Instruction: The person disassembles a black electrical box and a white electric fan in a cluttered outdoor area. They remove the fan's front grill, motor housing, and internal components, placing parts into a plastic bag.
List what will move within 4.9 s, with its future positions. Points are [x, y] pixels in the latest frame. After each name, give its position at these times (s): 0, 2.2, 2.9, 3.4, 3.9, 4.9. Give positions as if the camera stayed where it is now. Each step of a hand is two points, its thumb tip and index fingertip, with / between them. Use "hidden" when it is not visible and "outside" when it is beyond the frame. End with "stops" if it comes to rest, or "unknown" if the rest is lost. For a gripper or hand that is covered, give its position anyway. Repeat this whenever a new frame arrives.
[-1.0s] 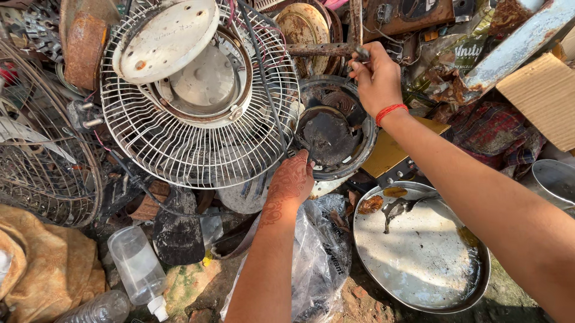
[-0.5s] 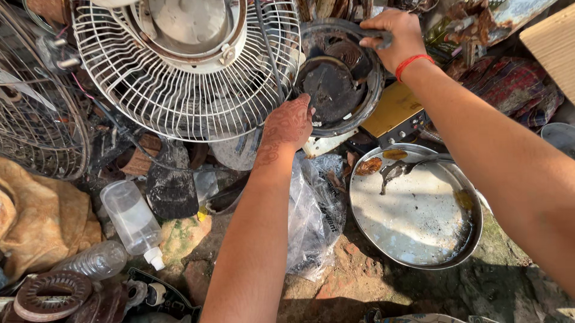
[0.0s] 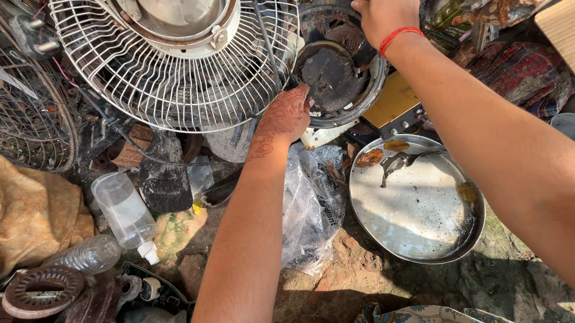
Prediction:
white electric fan with wire grill: [178, 31] [178, 31] [178, 31] [178, 31] [178, 31] outside
curved black strip: [364, 52] hidden [316, 104] [326, 121] [289, 148] [289, 148]
left hand: [309, 102]/[305, 98] [306, 96]/[303, 92] [290, 105]/[292, 115] [264, 114]/[267, 126] [245, 130]/[256, 134] [158, 86]/[169, 66]

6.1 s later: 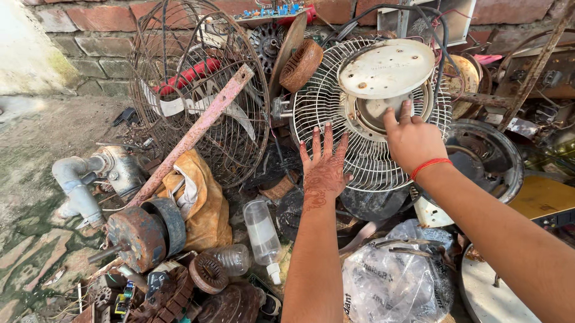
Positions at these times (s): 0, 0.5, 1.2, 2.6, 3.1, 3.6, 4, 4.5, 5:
white electric fan with wire grill: [373, 112] [375, 115] [375, 115] [374, 128] stops
rusty ring-shaped motor stator: [301, 65] [301, 65] [301, 65] [293, 94] [291, 93] [289, 94] [290, 92] [276, 92] [278, 80]
left hand: [350, 179]/[344, 132] [347, 187]/[339, 131] [339, 147]/[321, 120] [299, 109]/[282, 95] [299, 104]/[282, 94] [302, 99]/[280, 97] [304, 95]/[281, 95] [290, 85]/[274, 100] [296, 78]/[282, 87]
right hand: [394, 134]/[392, 110] [403, 130]/[395, 113] [410, 145]/[399, 123] [379, 85]/[385, 73] [384, 76]/[386, 69] [384, 77]/[386, 71] [389, 73]/[389, 67] [392, 69]/[389, 65] [397, 66]/[400, 58]

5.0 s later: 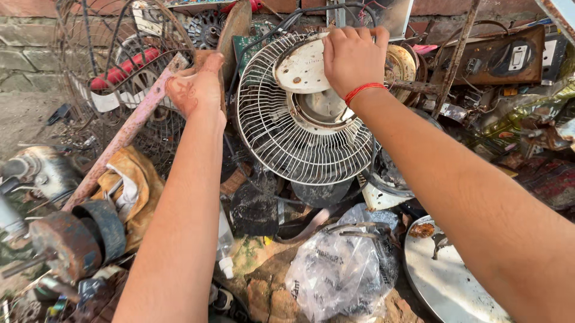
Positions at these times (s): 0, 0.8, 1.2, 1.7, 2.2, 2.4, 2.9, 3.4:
white electric fan with wire grill: [312, 108] [319, 146] stops
rusty ring-shaped motor stator: [203, 61] [322, 257] [324, 263] [317, 257] stops
left hand: [222, 58]/[210, 68] [322, 269]/[316, 246] [312, 273]/[307, 257] [309, 263]/[304, 242] stops
right hand: [325, 47]/[329, 39] [331, 268]/[322, 232] [338, 271]/[320, 243] [332, 259]/[322, 232] [328, 257]/[316, 233] [328, 256]/[318, 234] [332, 256]/[316, 234] [329, 260]/[324, 238]

